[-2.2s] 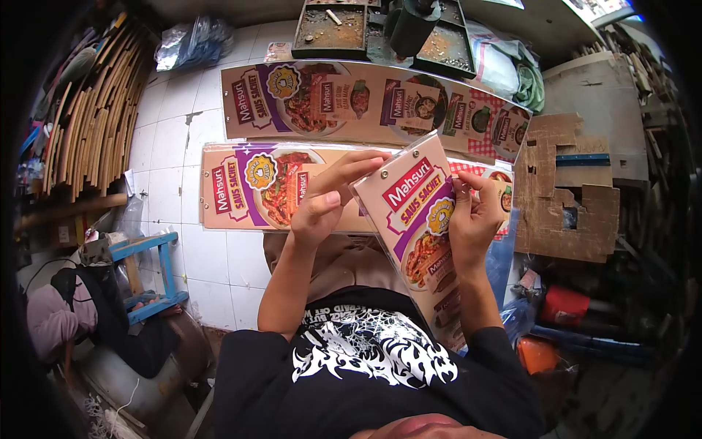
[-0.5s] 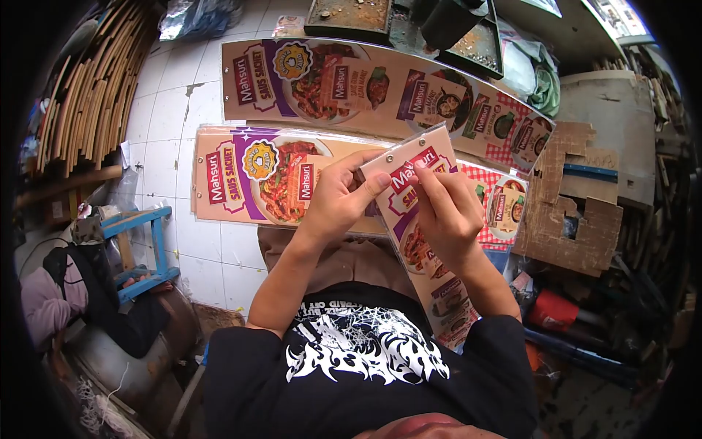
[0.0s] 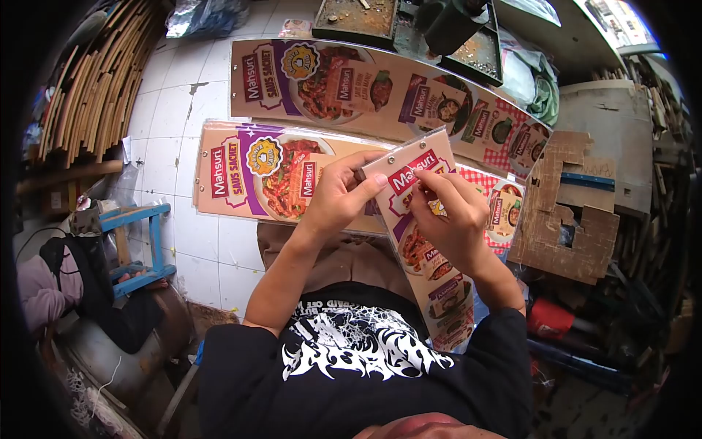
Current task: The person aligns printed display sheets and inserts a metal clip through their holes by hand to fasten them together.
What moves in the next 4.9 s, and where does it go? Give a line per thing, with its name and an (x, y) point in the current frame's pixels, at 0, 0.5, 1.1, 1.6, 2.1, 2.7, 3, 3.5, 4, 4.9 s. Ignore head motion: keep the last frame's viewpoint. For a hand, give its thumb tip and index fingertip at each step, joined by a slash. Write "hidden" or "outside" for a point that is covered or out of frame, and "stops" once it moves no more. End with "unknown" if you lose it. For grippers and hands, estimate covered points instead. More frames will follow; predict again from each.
small bent metal wire clip: (417, 180) (410, 171) (402, 167) (405, 167) (405, 165) (402, 166) (393, 164) (428, 166) (431, 158) (466, 151)
left hand: (383, 176)/(392, 157) (383, 172)/(394, 154) (381, 176)/(391, 149) (383, 174)/(394, 151) (382, 175)/(393, 150) (381, 173)/(391, 150) (381, 178)/(389, 153) (381, 172)/(389, 153) (379, 169)/(386, 161) (392, 170)/(389, 135)
right hand: (421, 189)/(418, 170) (409, 176)/(411, 161) (407, 178)/(405, 161) (412, 177)/(410, 159) (410, 174)/(408, 159) (409, 177)/(406, 161) (402, 179)/(397, 163) (418, 174)/(423, 161) (419, 166)/(425, 152) (446, 162)/(450, 144)

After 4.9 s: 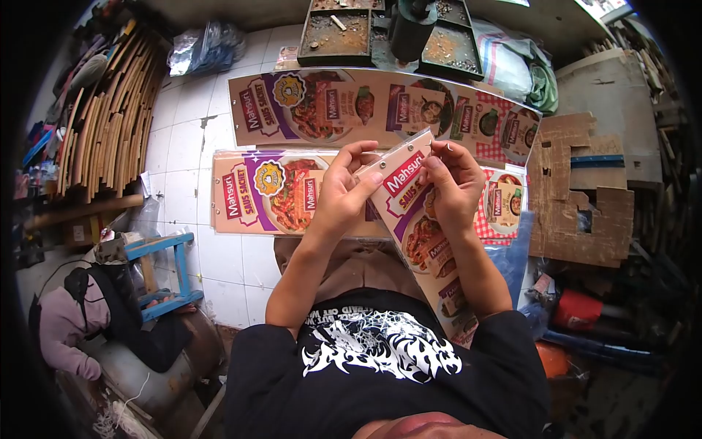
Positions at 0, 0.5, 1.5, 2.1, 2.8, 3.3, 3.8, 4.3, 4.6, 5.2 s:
small bent metal wire clip: (446, 147) (446, 150) (440, 150) (440, 155) (433, 148) (428, 151) (426, 150) (426, 150) (427, 151) (462, 163)
left hand: (379, 175)/(375, 144) (382, 185)/(377, 147) (384, 176)/(376, 152) (382, 188)/(383, 168) (289, 172)/(282, 156) (310, 217)/(286, 208) outside outside/(241, 430) (364, 173)/(359, 158) (378, 187)/(376, 158)
right hand: (428, 160)/(430, 143) (428, 164)/(431, 146) (422, 163)/(425, 145) (424, 170)/(427, 151) (418, 162)/(418, 146) (415, 164)/(415, 147) (412, 162)/(413, 147) (412, 164)/(412, 148) (412, 164)/(413, 149) (465, 175)/(459, 156)

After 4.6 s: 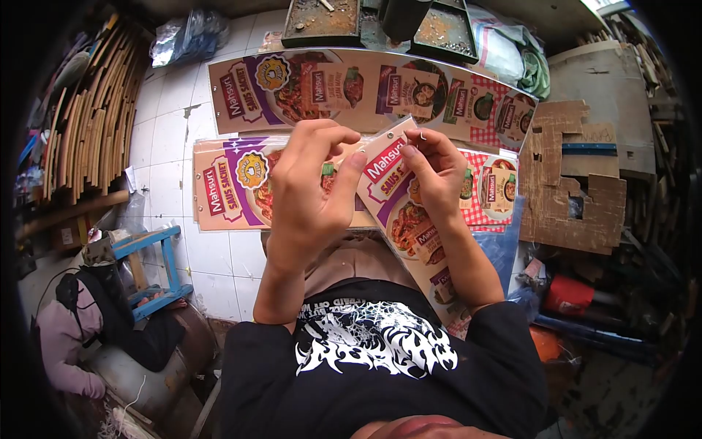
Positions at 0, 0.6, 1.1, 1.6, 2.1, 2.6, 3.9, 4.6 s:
printed Mahsuri display sheet with grey back: (419, 226) (430, 239) (393, 272) (390, 265) (385, 259) (383, 259) (385, 263) (405, 243)
small bent metal wire clip: (420, 135) (459, 149) (425, 229) (395, 187) (386, 192) (389, 198) (405, 178) (418, 165)
left hand: (355, 160)/(349, 143) (369, 174)/(366, 142) (371, 195)/(379, 178) (351, 183)/(366, 170) (350, 182)/(362, 172) (348, 185)/(361, 175) (340, 190)/(360, 177) (351, 201)/(362, 194)
right hand: (405, 149)/(406, 132) (463, 161)/(455, 141) (428, 254)/(410, 227) (386, 201)/(391, 181) (379, 198)/(383, 182) (380, 205)/(387, 190) (391, 189)/(396, 170) (415, 184)/(411, 163)

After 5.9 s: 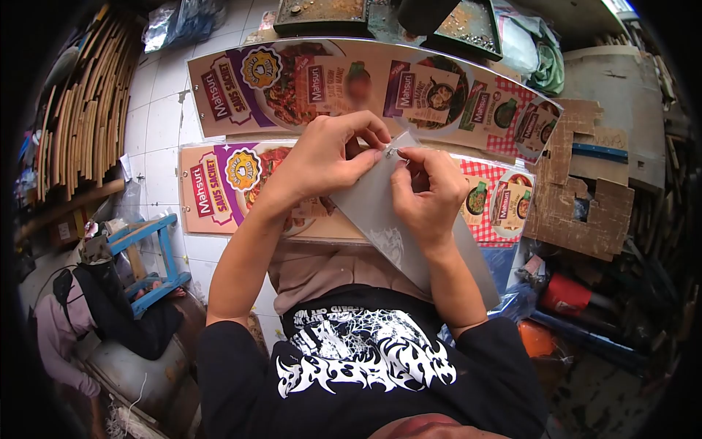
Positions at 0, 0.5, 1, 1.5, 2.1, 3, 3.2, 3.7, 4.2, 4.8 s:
small bent metal wire clip: (398, 155) (418, 144) (416, 147) (410, 155) (420, 150) (421, 147) (406, 148) (404, 154) (402, 161) (394, 166)
left hand: (374, 155)/(380, 139) (379, 163)/(385, 144) (382, 163)/(387, 137) (381, 162)/(385, 139) (384, 163)/(384, 143) (389, 170)/(382, 142) (378, 163)/(385, 142) stops
right hand: (405, 167)/(405, 154) (410, 157)/(421, 141) (420, 158)/(421, 138) (421, 158)/(423, 143) (424, 161)/(427, 142) (424, 160)/(430, 138) (416, 162)/(421, 142) (408, 167)/(412, 147) (410, 174)/(411, 157) (400, 181)/(403, 178)

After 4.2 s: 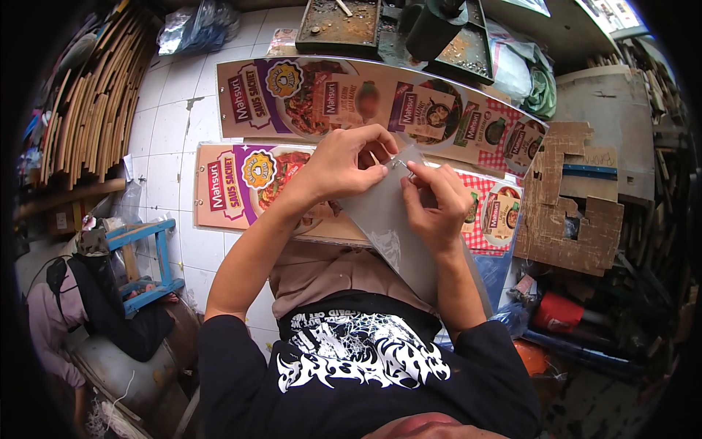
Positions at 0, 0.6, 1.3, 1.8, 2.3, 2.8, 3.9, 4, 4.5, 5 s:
printed Mahsuri display sheet with grey back: (412, 234) (411, 233) (411, 233) (410, 234) (410, 238) (414, 236) (426, 250) (428, 251) (427, 246) (426, 239)
small bent metal wire clip: (404, 168) (397, 172) (402, 170) (403, 173) (404, 168) (409, 165) (392, 185) (392, 185) (411, 166) (423, 158)
left hand: (384, 170)/(389, 153) (381, 170)/(388, 153) (382, 170)/(388, 154) (383, 171)/(388, 150) (380, 171)/(385, 152) (394, 168)/(393, 158) (376, 190)/(366, 190) (372, 190)/(362, 191) (185, 108)/(164, 100) (386, 150)/(377, 136)
right hand: (410, 180)/(412, 163) (401, 185)/(405, 182) (400, 180)/(412, 188) (403, 181)/(416, 192) (403, 179)/(416, 188) (404, 176)/(417, 182) (391, 200)/(405, 199) (391, 200)/(405, 198) (408, 179)/(415, 179) (419, 169)/(424, 172)

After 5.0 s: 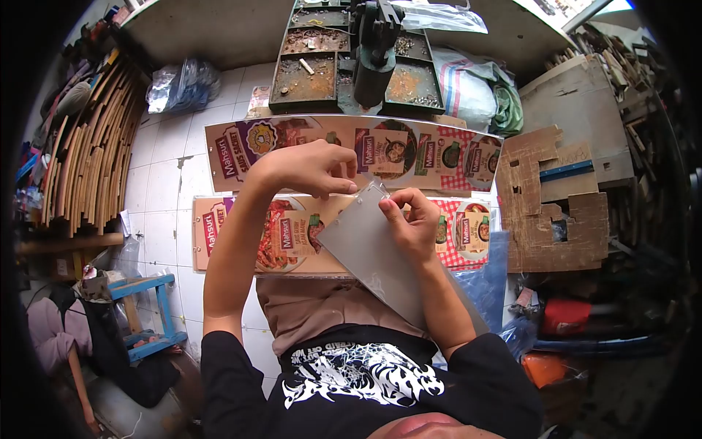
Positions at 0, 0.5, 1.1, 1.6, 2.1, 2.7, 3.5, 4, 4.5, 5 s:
printed Mahsuri display sheet with grey back: (397, 261) (383, 256) (378, 254) (377, 254) (377, 253) (377, 253) (376, 253) (380, 255) stops
small bent metal wire clip: (384, 191) (376, 195) (367, 201) (368, 201) (363, 206) (358, 209) (354, 208) stops
left hand: (349, 189)/(342, 178) (353, 200)/(361, 184) (353, 200)/(362, 185) (353, 201)/(362, 185) (353, 201)/(363, 185) (354, 205)/(364, 187) (364, 194)/(364, 189) (366, 202)/(367, 197) (363, 203)/(369, 197) (361, 199)/(368, 189)
right hand: (381, 201)/(387, 203) (373, 204)/(383, 207) (367, 210)/(377, 213) (368, 209)/(378, 215) (363, 213)/(371, 219) (357, 219)/(365, 226) (354, 224)/(357, 219) stops

